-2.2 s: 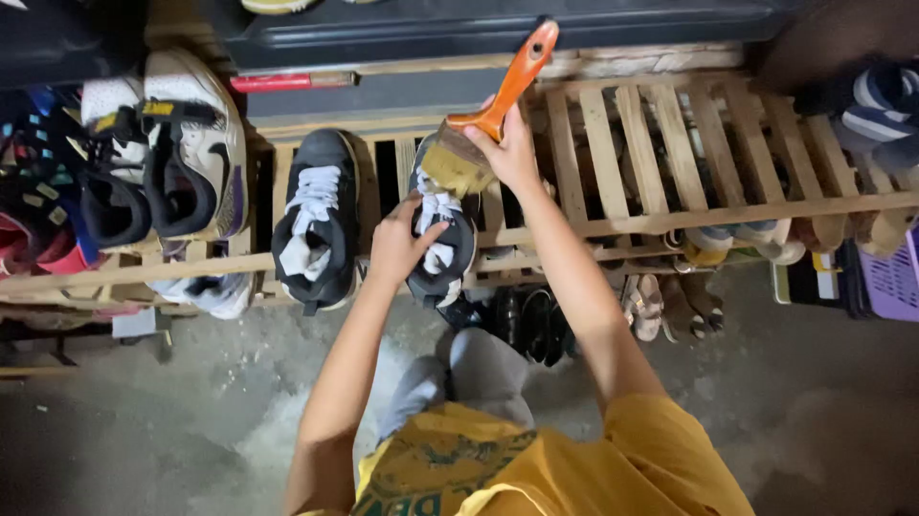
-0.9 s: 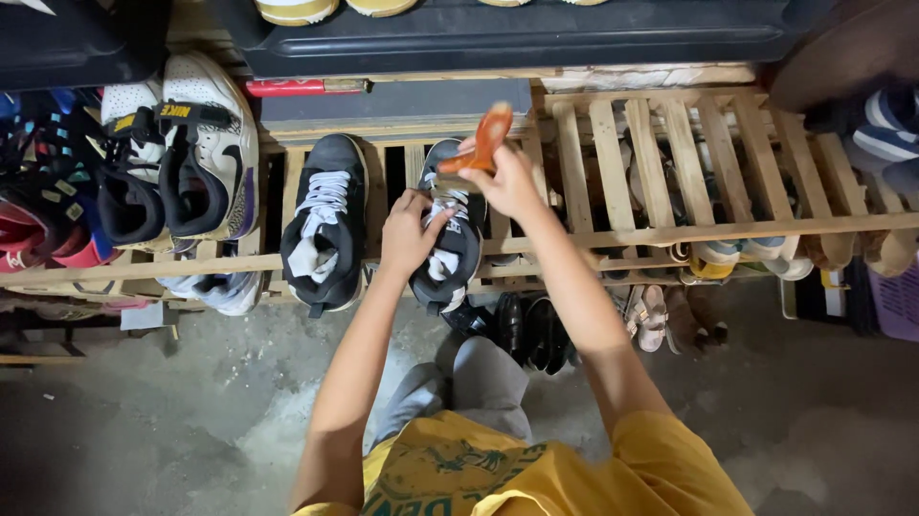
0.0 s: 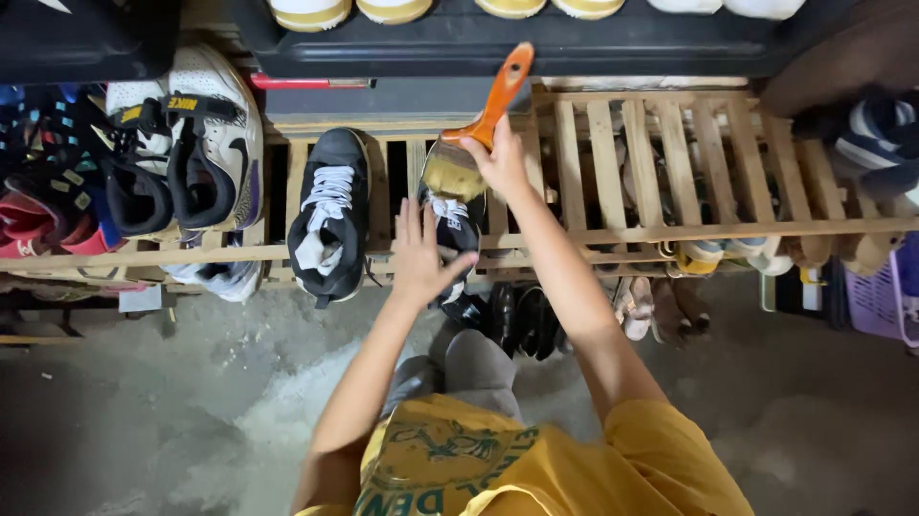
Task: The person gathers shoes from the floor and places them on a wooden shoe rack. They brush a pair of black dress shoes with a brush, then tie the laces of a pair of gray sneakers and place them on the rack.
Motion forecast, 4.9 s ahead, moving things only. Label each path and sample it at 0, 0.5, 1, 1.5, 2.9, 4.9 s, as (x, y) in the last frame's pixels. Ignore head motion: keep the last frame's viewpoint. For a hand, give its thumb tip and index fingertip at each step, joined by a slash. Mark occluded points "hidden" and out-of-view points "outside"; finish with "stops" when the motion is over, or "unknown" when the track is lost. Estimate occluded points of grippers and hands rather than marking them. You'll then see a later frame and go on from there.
paintbrush with orange handle: (477, 136) (486, 144) (545, 193) (545, 152) (574, 185) (534, 196)
dark gray sneaker with white laces: (452, 226) (477, 206) (480, 211) (491, 216) stops
left hand: (480, 258)/(430, 209) (499, 278)/(468, 222) (508, 289)/(475, 231) (526, 289)/(485, 236) (528, 292)/(482, 241) (527, 294)/(475, 239)
right hand: (457, 140)/(478, 115) (479, 145)/(488, 138) (541, 199)/(551, 179) (542, 159)/(555, 143) (566, 191)/(581, 177) (548, 187)/(558, 189)

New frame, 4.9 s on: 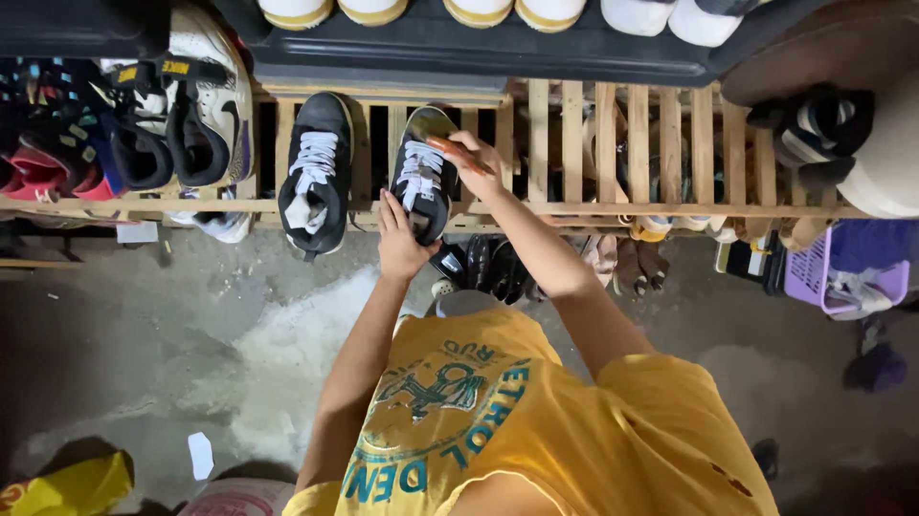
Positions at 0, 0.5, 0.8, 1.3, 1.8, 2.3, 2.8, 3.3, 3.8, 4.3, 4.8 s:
paintbrush with orange handle: (452, 152) (480, 200) (507, 196) (510, 162) (503, 189) (502, 178) stops
dark gray sneaker with white laces: (425, 173) (428, 173) (427, 174) (429, 172) (406, 182) stops
dark gray sneaker with white laces: (316, 173) (316, 173) (316, 173) (316, 173) (316, 173) (316, 173) (316, 173) (266, 178) (244, 163) (256, 122) (271, 121)
left hand: (440, 246)/(389, 191) (433, 257)/(403, 185) (441, 250)/(418, 213) (458, 244)/(428, 200) (462, 223)/(447, 186) (426, 207)/(407, 175) (287, 228)/(232, 209) (277, 214)/(253, 203) (243, 216)/(233, 205) (243, 181)/(217, 149) (328, 179)/(296, 137)
right hand: (454, 143)/(465, 145) (465, 206)/(481, 195) (497, 198)/(507, 189) (512, 172)/(506, 153) (504, 209)/(489, 177) (430, 200)/(424, 174) (320, 248)/(293, 207) (280, 225)/(278, 189) (279, 217)/(256, 173) (273, 175)/(254, 134) (333, 173)/(318, 152)

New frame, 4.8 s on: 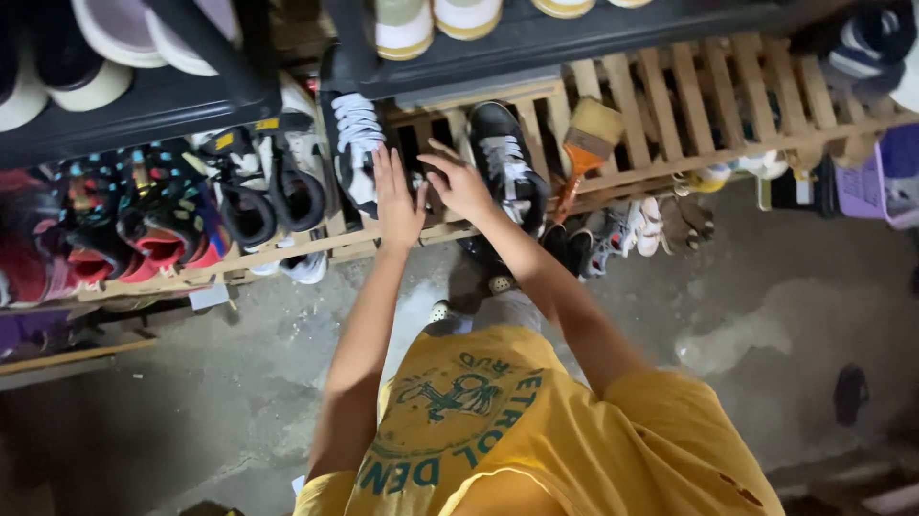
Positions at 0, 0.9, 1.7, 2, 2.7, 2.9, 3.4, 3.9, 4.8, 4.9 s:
dark gray sneaker with white laces: (507, 169) (504, 167) (428, 135) (412, 133) (413, 123) (415, 107) stops
left hand: (426, 182)/(395, 148) (504, 199)/(470, 183) (422, 163)/(388, 140) (400, 163)/(385, 133) (461, 192)/(405, 131) (462, 185)/(398, 132) (455, 180)/(400, 128) (457, 173)/(400, 122) stops
right hand: (430, 175)/(416, 157) (526, 193)/(536, 165) (458, 159)/(445, 120) (438, 151)/(414, 126) (427, 153)/(412, 122) stops

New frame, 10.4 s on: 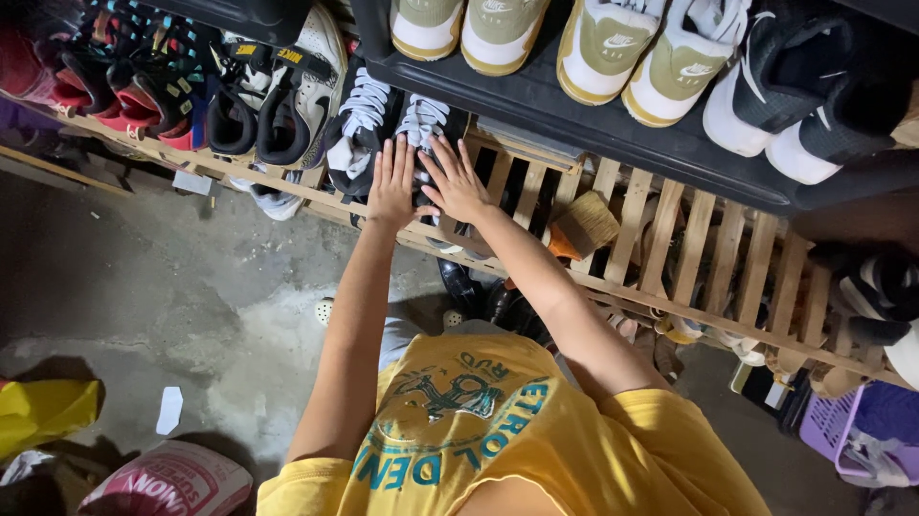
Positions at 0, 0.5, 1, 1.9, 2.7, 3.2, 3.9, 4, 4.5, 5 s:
left hand: (432, 220)/(411, 144) (433, 219)/(410, 145) (434, 219)/(409, 145) (434, 219)/(407, 146) (438, 221)/(408, 148) (451, 212)/(431, 158) (497, 252)/(509, 225) (506, 261)/(518, 239) (515, 302)/(527, 283) (476, 328)/(481, 307)
right hand: (419, 184)/(416, 149) (418, 184)/(415, 149) (417, 184)/(414, 149) (417, 186)/(413, 151) (417, 189)/(413, 154) (449, 189)/(449, 158) (525, 264)/(548, 244) (536, 281)/(559, 261) (539, 312)/(553, 290) (502, 338)/(505, 315)

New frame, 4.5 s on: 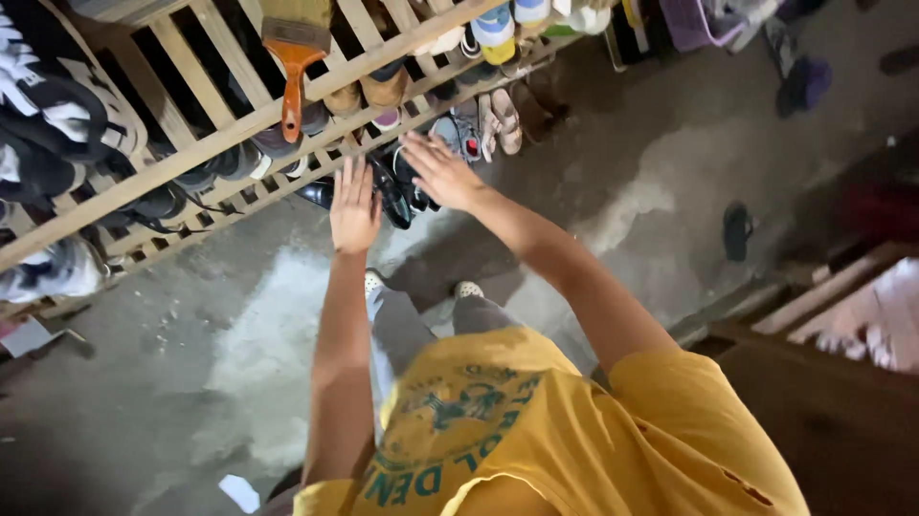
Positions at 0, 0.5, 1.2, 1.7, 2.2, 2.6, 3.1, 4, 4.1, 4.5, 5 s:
paintbrush with orange handle: (296, 50) (296, 50) (296, 50) (296, 50) (296, 50) (296, 50) (296, 50) (296, 50) (296, 50) (327, 98) (328, 65)
black leather dress shoe: (319, 192) (319, 192) (319, 192) (352, 226) (349, 253) (342, 250) (309, 209) outside outside outside outside
black leather dress shoe: (391, 192) (391, 192) (391, 192) (388, 204) (389, 213) (378, 202) (373, 139) outside outside outside outside
left hand: (378, 187)/(367, 162) (397, 229)/(383, 209) (394, 243)/(380, 223) (384, 254)/(384, 248) (388, 284)/(388, 276) (384, 285)/(381, 277) (360, 250)/(355, 237) (400, 110)/(395, 92) (400, 105)/(396, 85) (354, 95)/(319, 83) (343, 57)/(335, 60)
right hand: (407, 176)/(397, 146) (425, 217)/(405, 197) (415, 245)/(412, 240) (408, 253)/(407, 250) (413, 268)/(408, 258) (416, 262)/(411, 251) (406, 216)/(402, 199) (450, 83)/(447, 60) (443, 80)/(444, 53) (383, 38)/(379, 27) (336, 22)/outside

